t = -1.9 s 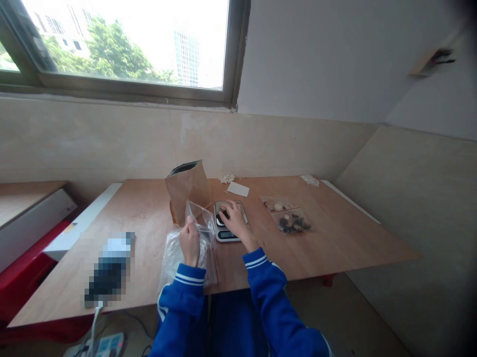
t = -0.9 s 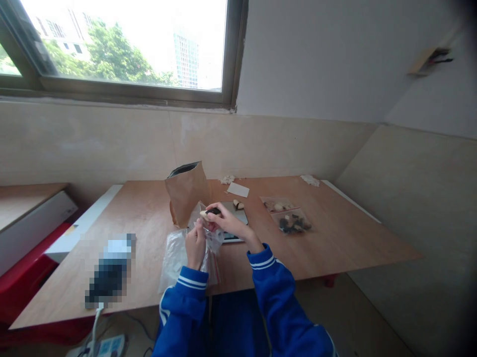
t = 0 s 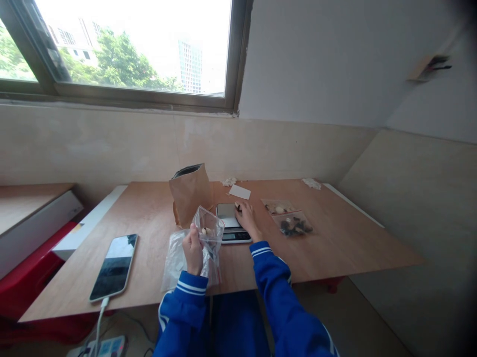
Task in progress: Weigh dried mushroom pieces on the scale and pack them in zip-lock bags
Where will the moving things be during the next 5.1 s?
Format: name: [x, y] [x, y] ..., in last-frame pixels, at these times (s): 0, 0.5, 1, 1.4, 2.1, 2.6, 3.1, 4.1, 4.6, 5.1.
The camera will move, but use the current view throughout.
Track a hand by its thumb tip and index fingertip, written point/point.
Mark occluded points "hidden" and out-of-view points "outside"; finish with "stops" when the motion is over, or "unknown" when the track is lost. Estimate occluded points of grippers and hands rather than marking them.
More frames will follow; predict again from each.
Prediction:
clear zip-lock bag: [209, 231] [212, 235] [209, 234] [208, 224] [225, 234] [225, 239] stops
bunch of dried mushroom pieces: [238, 208] [216, 209] [205, 221] hidden hidden hidden hidden hidden hidden hidden
left hand: [194, 224]/[198, 244] [197, 224]/[201, 243] [195, 228]/[203, 245] [193, 226]/[207, 236] [204, 222]/[208, 221] [205, 225]/[206, 228] [204, 227]/[205, 228] [206, 229]/[207, 230] [208, 229]/[207, 230] [211, 231]/[210, 231]
right hand: [237, 208]/[235, 202] [219, 206]/[216, 207] [208, 210]/[200, 219] [216, 231]/[216, 214] [247, 221]/[238, 227] [247, 224]/[241, 225] [249, 227]/[242, 227] [243, 229]/[241, 230] stops

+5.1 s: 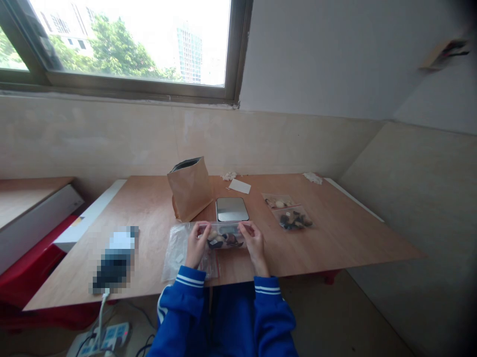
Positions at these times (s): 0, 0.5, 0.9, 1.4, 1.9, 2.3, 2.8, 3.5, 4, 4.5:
clear zip-lock bag: [225, 236] [225, 237] [225, 237] [225, 239] [224, 241] [223, 241] [222, 238] [225, 237] [286, 227] [293, 222]
left hand: [211, 226]/[210, 225] [215, 228]/[214, 228] [215, 228]/[214, 229] [218, 230]/[218, 231] [221, 232]/[221, 233] [221, 231]/[221, 231] [219, 229]/[219, 228] [202, 222]/[218, 222] [188, 215]/[179, 207] [188, 213]/[174, 202]
right hand: [240, 225]/[239, 226] [237, 227]/[236, 226] [236, 227]/[236, 227] [232, 229]/[231, 229] [228, 232]/[228, 232] [226, 230]/[225, 231] [226, 227]/[225, 228] [247, 219]/[237, 225] [303, 207]/[301, 222] [297, 221]/[305, 218]

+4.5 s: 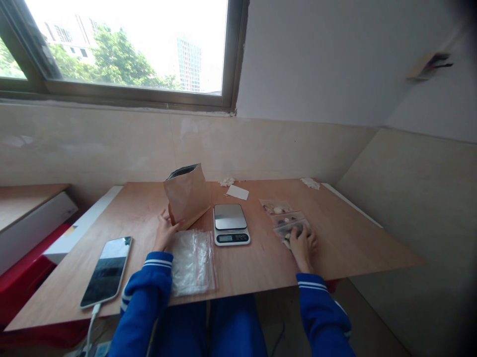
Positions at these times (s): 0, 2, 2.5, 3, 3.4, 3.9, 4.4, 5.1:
brown paper pouch with red label: [187, 196] [199, 221] [201, 223] [199, 221] [198, 219] [195, 215] [197, 210] [193, 202]
bunch of dried mushroom pieces: hidden hidden hidden hidden [208, 226] [212, 214] [228, 203] [228, 215]
left hand: [185, 220]/[171, 210] [180, 226]/[180, 217] [179, 225]/[180, 217] [179, 225]/[180, 217] [179, 225]/[180, 217] [177, 226]/[180, 217] [178, 227]/[179, 217] [181, 225]/[178, 218]
right hand: [295, 229]/[304, 225] [202, 233]/[192, 232] unknown

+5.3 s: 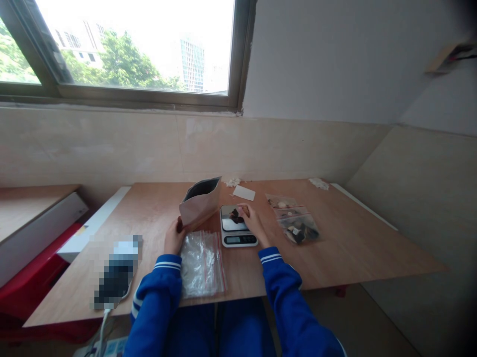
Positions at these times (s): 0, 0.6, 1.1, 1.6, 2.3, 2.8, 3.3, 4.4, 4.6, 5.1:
brown paper pouch with red label: [200, 203] [201, 203] [200, 203] [203, 211] [206, 220] [209, 225] [207, 222] [205, 207] stops
bunch of dried mushroom pieces: hidden hidden hidden hidden hidden hidden hidden [241, 212] [230, 221] [229, 219]
right hand: [241, 208]/[238, 207] [247, 201]/[242, 203] [248, 209]/[246, 207] [224, 209]/[212, 208] [225, 233]/[203, 240] unknown

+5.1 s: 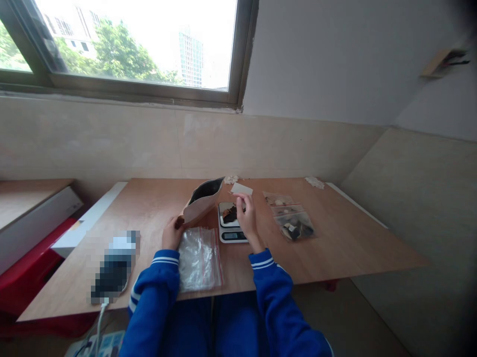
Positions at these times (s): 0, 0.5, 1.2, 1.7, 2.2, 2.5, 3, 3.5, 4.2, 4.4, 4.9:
brown paper pouch with red label: [202, 202] [205, 209] [207, 220] [209, 222] [205, 218] [205, 213] [204, 206] stops
bunch of dried mushroom pieces: hidden hidden hidden hidden hidden [220, 218] [247, 214] [244, 216] [249, 216] [247, 218] [241, 219]
right hand: [241, 199]/[233, 196] [222, 208]/[214, 208] unknown

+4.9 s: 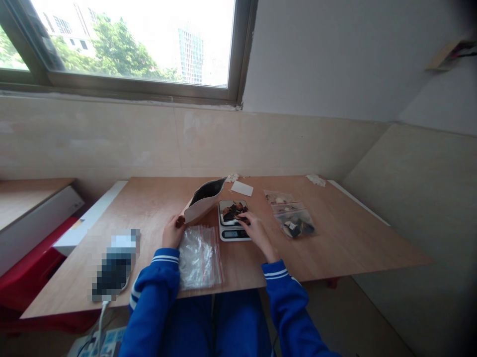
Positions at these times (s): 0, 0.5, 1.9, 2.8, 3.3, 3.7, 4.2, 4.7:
clear zip-lock bag: hidden hidden [200, 256] [194, 252] [198, 253] [206, 245] [214, 230] [216, 229]
left hand: [186, 223]/[185, 220] [186, 223]/[185, 221] [187, 222]/[185, 220] [191, 239]/[188, 247] [203, 249]/[201, 257] [206, 236]/[204, 248] [210, 219]/[208, 230] [213, 222]/[211, 234]
right hand: [240, 220]/[236, 218] [233, 221]/[232, 220] [260, 219]/[259, 219] [271, 233]/[266, 226] [222, 244]/[216, 242] [223, 239]/[230, 238] [235, 217]/[237, 214] [239, 215]/[237, 215]

